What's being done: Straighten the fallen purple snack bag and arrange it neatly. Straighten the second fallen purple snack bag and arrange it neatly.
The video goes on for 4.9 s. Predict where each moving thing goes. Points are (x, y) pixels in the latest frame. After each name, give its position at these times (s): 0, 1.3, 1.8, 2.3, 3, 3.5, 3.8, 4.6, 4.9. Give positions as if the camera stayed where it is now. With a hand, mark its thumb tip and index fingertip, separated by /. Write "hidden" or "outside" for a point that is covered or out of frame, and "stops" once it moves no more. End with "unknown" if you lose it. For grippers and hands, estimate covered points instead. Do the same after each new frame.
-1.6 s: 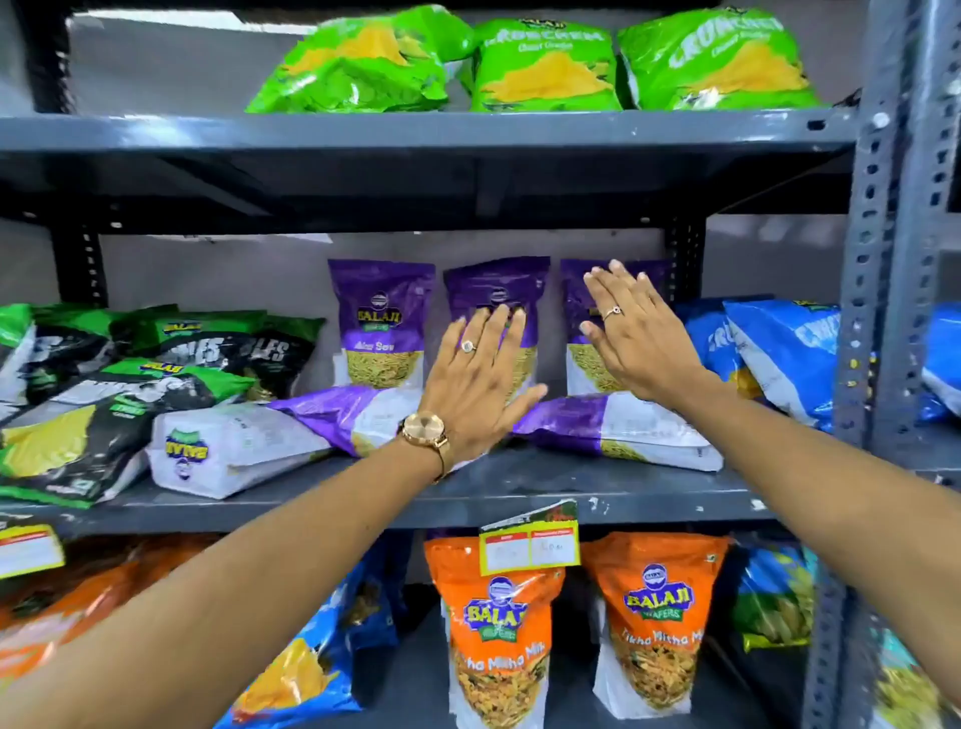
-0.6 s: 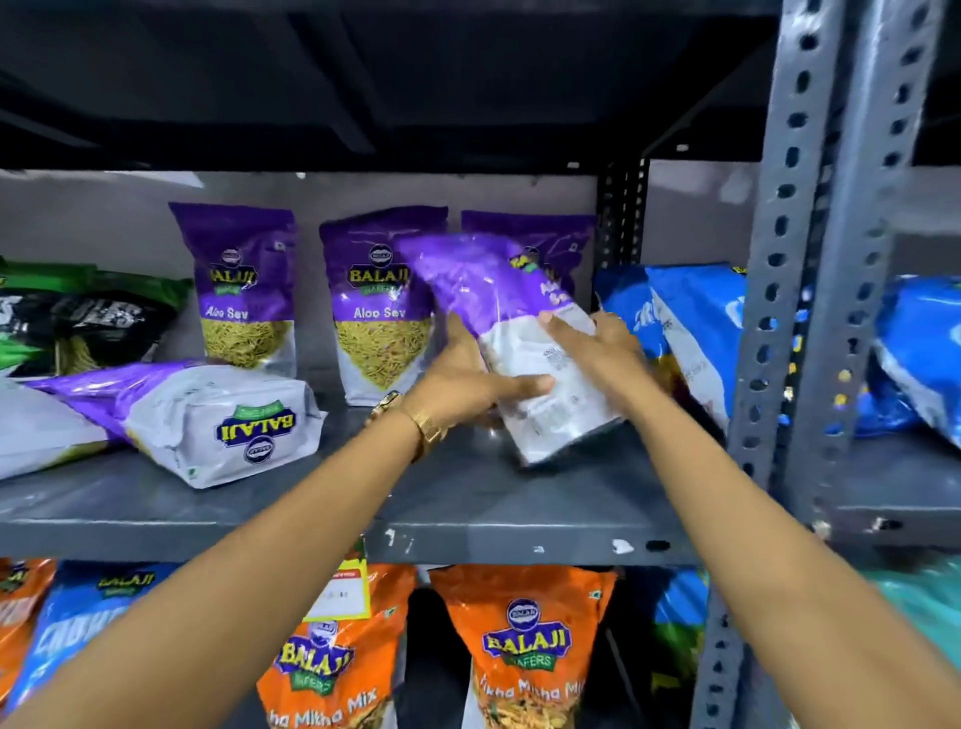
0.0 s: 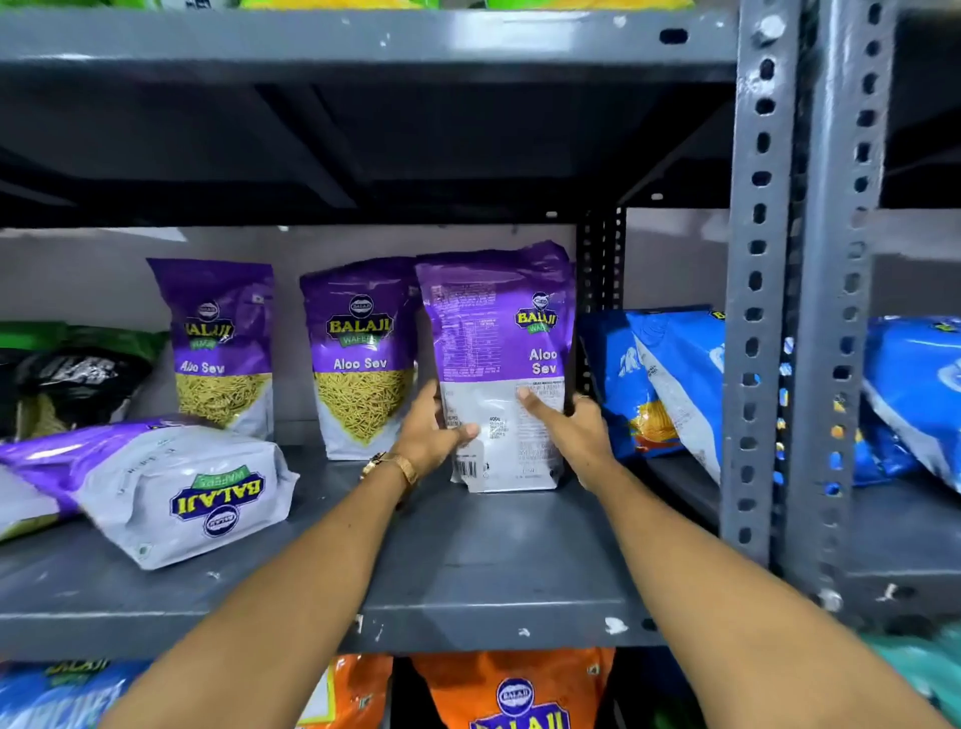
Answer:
purple Aloo Sev snack bag: (500, 365) (511, 362) (508, 362) (522, 364) stops
purple Aloo Sev snack bag: (150, 481) (150, 481) (150, 481) (150, 481) (150, 481) (150, 481) (150, 481) (220, 337) (326, 336)
left hand: (475, 433)/(457, 386) (466, 411)/(464, 427) (504, 454)/(466, 440) (507, 474)/(467, 444) (503, 485)/(464, 453) (445, 406)/(425, 396) (224, 376)/(172, 377) (235, 430)/(228, 418) (314, 422)/(302, 386)
right hand: (513, 393)/(529, 402) (571, 397)/(559, 430) (536, 387)/(531, 427) (555, 406)/(553, 423) (582, 398)/(571, 439) (570, 373)/(608, 345) (285, 362)/(317, 395) (282, 380)/(281, 389) (345, 387)/(369, 382)

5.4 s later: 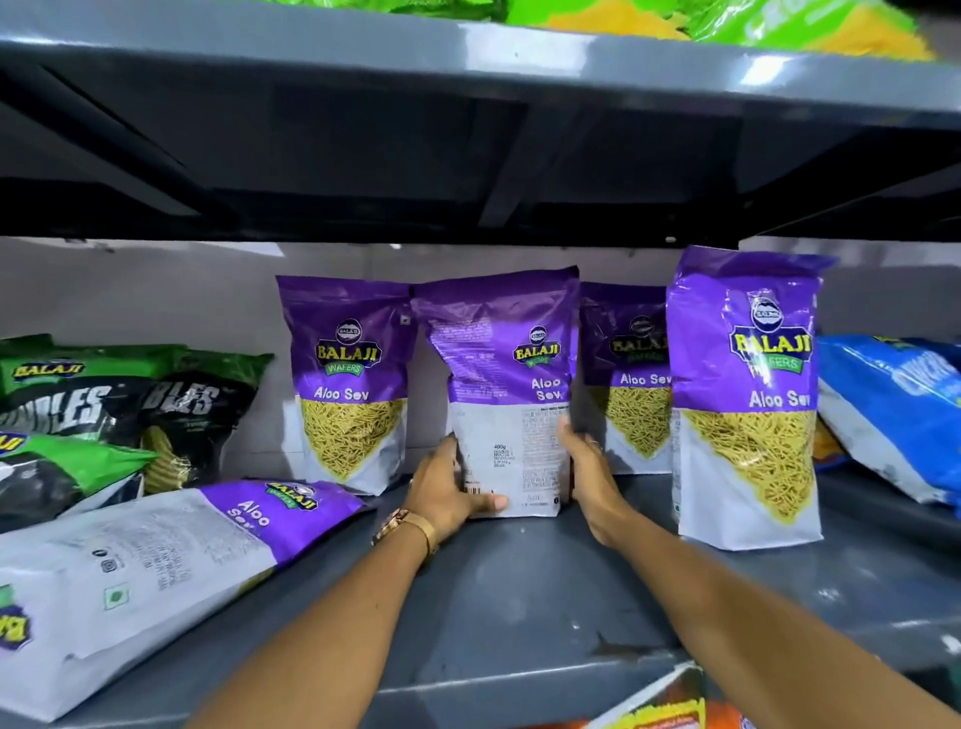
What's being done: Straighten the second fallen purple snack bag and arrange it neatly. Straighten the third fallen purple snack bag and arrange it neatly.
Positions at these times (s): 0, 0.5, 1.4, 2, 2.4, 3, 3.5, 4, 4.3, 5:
purple Aloo Sev snack bag: (505, 394) (500, 400) (508, 398) (521, 398) (547, 401) stops
purple Aloo Sev snack bag: (162, 571) (162, 571) (162, 571) (162, 571) (162, 571) (162, 571) (162, 571) (195, 554) (235, 486) (346, 396)
left hand: (507, 502)/(470, 444) (528, 483)/(473, 454) (482, 473)/(474, 459) (503, 454)/(459, 476) (528, 482)/(471, 492) (518, 479)/(468, 499) (265, 438)/(217, 466) (113, 493)/(73, 519) (123, 475)/(107, 489) (299, 470)/(272, 413)
right hand: (555, 422)/(546, 431) (549, 429)/(567, 478) (572, 425)/(558, 436) (592, 465)/(577, 459) (632, 493)/(616, 472) (626, 494)/(618, 459) (366, 477)/(370, 484) (66, 545)/(116, 601) (34, 596)/(108, 605) (359, 497)/(379, 447)

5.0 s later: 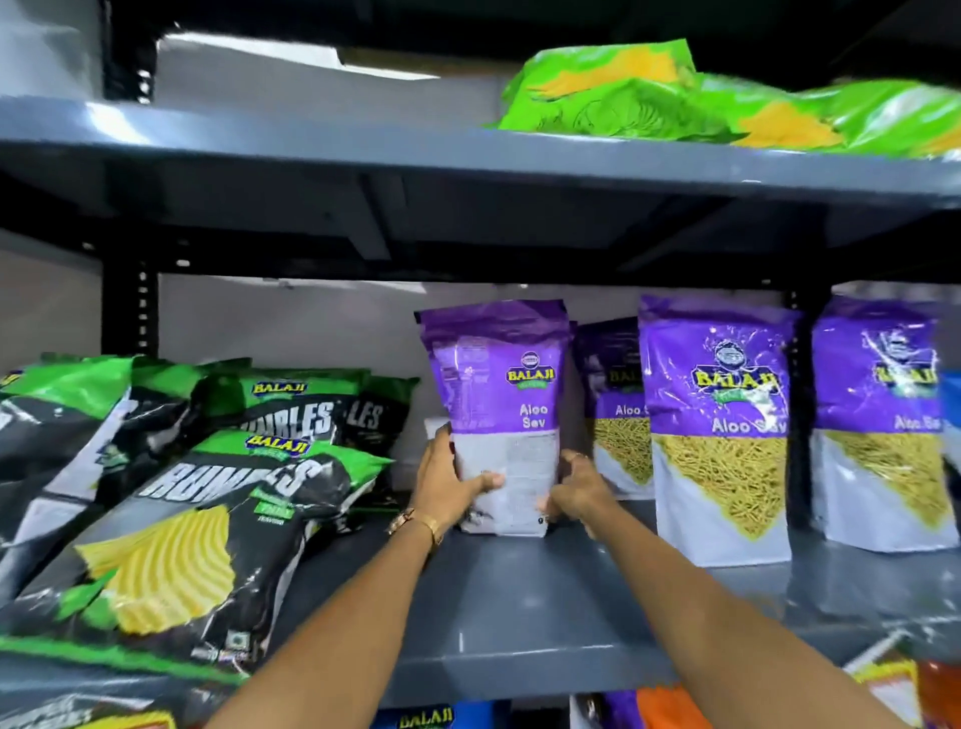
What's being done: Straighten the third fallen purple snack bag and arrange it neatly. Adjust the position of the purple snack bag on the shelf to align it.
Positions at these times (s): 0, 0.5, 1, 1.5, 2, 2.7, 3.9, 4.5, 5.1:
purple Aloo Sev snack bag: (500, 416) (502, 418) (507, 419) (509, 415) (506, 415) (511, 422) (505, 421) (506, 422) (518, 424)
left hand: (508, 476)/(469, 428) (515, 495)/(467, 451) (472, 493)/(449, 488) (503, 482)/(477, 476) (454, 481)/(447, 474) (441, 506)/(446, 505) (433, 509)/(437, 509) (438, 528)/(443, 533) (762, 493)/(664, 466)
right hand: (543, 502)/(547, 460) (544, 507)/(536, 485) (553, 462)/(546, 489) (531, 474)/(527, 495) (565, 482)/(554, 487) (572, 507)/(567, 503) (581, 534)/(570, 542) (593, 531)/(578, 535) (783, 510)/(789, 480)

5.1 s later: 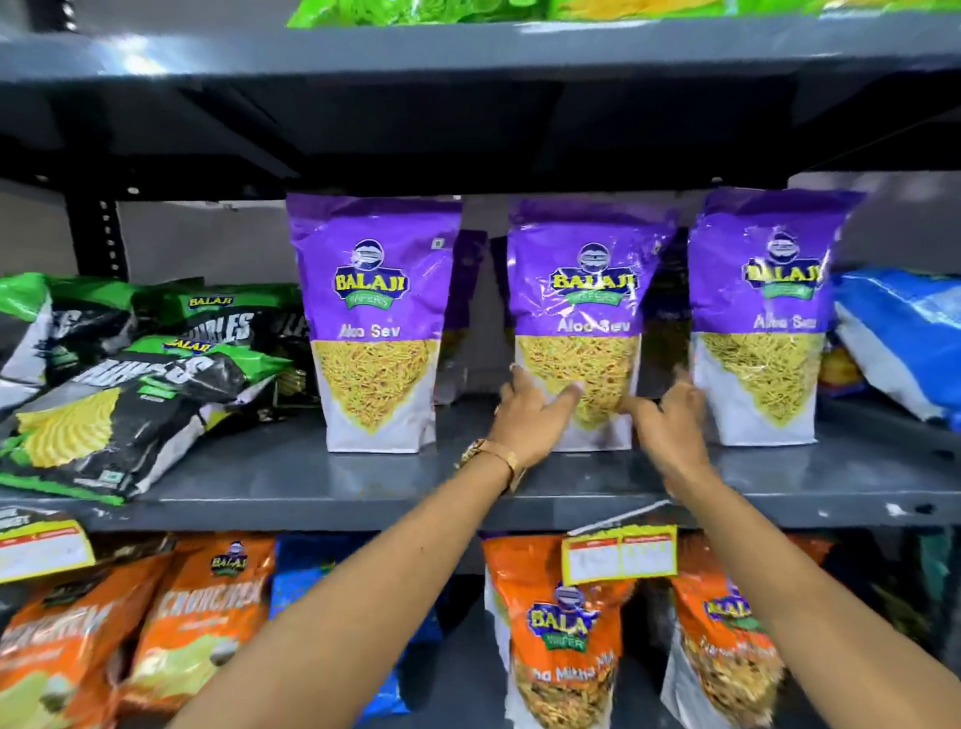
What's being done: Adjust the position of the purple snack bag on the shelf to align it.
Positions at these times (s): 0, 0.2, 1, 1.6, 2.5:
purple Aloo Sev snack bag: (766, 317) (766, 317) (766, 317) (752, 317) (745, 314)
left hand: (583, 385)/(520, 365) (590, 392)/(523, 378) (665, 384)/(629, 326) (791, 422)/(691, 390) (762, 418)/(665, 380)
right hand: (610, 401)/(644, 378) (604, 429)/(596, 410) (738, 381)/(768, 327) (808, 433)/(786, 419) (819, 418)/(793, 427)

